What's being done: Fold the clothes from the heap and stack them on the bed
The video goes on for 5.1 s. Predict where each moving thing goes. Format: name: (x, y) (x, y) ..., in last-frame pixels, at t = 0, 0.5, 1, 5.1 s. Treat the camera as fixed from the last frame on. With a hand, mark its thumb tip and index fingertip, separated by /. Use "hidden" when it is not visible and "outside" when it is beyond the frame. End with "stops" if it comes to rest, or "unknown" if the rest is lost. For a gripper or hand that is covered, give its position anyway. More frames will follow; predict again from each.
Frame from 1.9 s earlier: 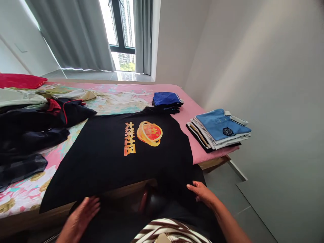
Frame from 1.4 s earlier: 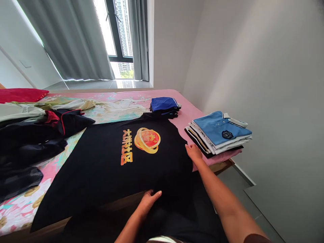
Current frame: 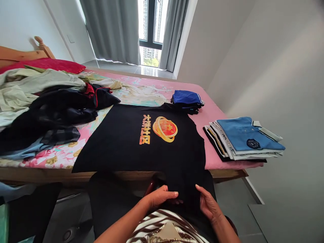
black T-shirt with orange print: (148, 142) (146, 141) (146, 141) (145, 127)
left hand: (178, 194)/(181, 198) (174, 189)/(174, 187) (173, 193)/(176, 189) unknown
right hand: (195, 184)/(196, 183) (196, 191)/(194, 189) (197, 193)/(192, 192) (199, 138)/(200, 138)

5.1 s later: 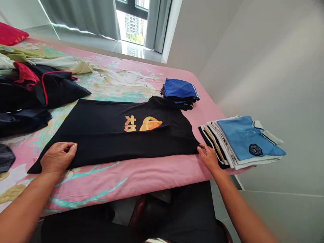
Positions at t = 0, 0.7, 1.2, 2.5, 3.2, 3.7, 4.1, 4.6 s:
black T-shirt with orange print: (129, 132) (134, 133) (134, 137) (136, 149) (135, 149) (135, 152) (134, 146) (135, 147)
right hand: (197, 147)/(198, 144) (193, 139)/(195, 142) (196, 143)/(197, 145) (156, 182)/(152, 170) (144, 188)/(139, 178) (136, 178)/(131, 174) (178, 158)/(175, 152) (195, 153)/(197, 149)

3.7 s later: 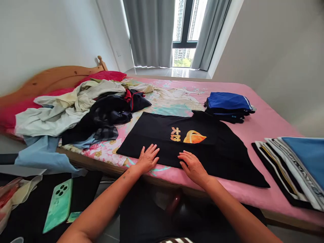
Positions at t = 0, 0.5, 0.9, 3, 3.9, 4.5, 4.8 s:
left hand: (157, 158)/(160, 149) (134, 149)/(133, 142) (130, 141)/(132, 134) (126, 147)/(122, 146) (166, 148)/(172, 141) (167, 146)/(166, 145) (164, 145)/(163, 145)
right hand: (180, 161)/(176, 158) (219, 161)/(216, 155) (243, 167)/(247, 165) unknown

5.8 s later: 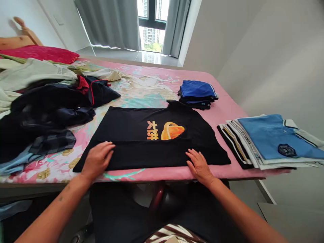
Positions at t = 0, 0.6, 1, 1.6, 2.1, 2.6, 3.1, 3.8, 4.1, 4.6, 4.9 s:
black T-shirt with orange print: (154, 139) (157, 139) (159, 136) (160, 136) (165, 134) (177, 130) (173, 132) (164, 134) (167, 131) (164, 134) (166, 134)
left hand: (111, 151)/(112, 145) (168, 160)/(173, 154) (188, 138)/(189, 129) (174, 128)/(173, 124) (188, 122)/(191, 119) (198, 114)/(194, 115) (191, 117)/(187, 116) (189, 119)/(186, 121) (191, 118)/(191, 117) (196, 133)/(196, 124) (201, 153)/(204, 146)
right hand: (188, 162)/(186, 154) (202, 159)/(197, 156) (208, 153)/(205, 149) (210, 153)/(207, 146) (213, 152)/(209, 147) (217, 152)/(213, 147) (218, 152)/(215, 146) (214, 137)/(213, 138) (215, 138)/(213, 134) (223, 157)/(228, 150) (230, 155)/(228, 156)

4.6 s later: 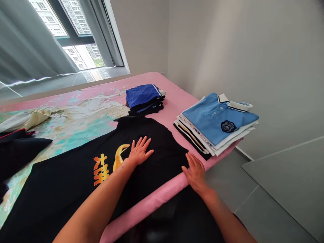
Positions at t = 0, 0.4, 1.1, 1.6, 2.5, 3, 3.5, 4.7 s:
black T-shirt with orange print: (109, 177) (108, 179) (111, 186) (105, 190) (100, 201) (107, 193) (110, 188) (113, 187)
left hand: (153, 150)/(151, 139) (159, 176)/(161, 164) (92, 237)/(89, 215) outside outside (80, 215)/(81, 197) (110, 169)/(109, 159) (104, 174)/(106, 167)
right hand: (184, 166)/(186, 154) (189, 158)/(190, 160) (182, 181)/(178, 173) (189, 176)/(181, 171) (195, 177)/(183, 170) (136, 167)/(135, 157) (126, 159)/(130, 148) (122, 132)/(123, 126)

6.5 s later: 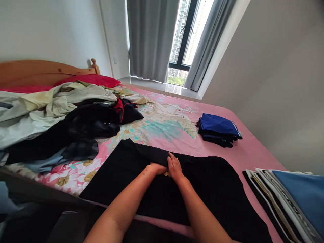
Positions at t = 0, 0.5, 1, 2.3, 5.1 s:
black T-shirt with orange print: (165, 186) (168, 186) (168, 187) (171, 187) (175, 181)
left hand: (168, 167)/(171, 158) (152, 159)/(150, 153) (128, 148)/(133, 143) (122, 156)/(128, 155) unknown

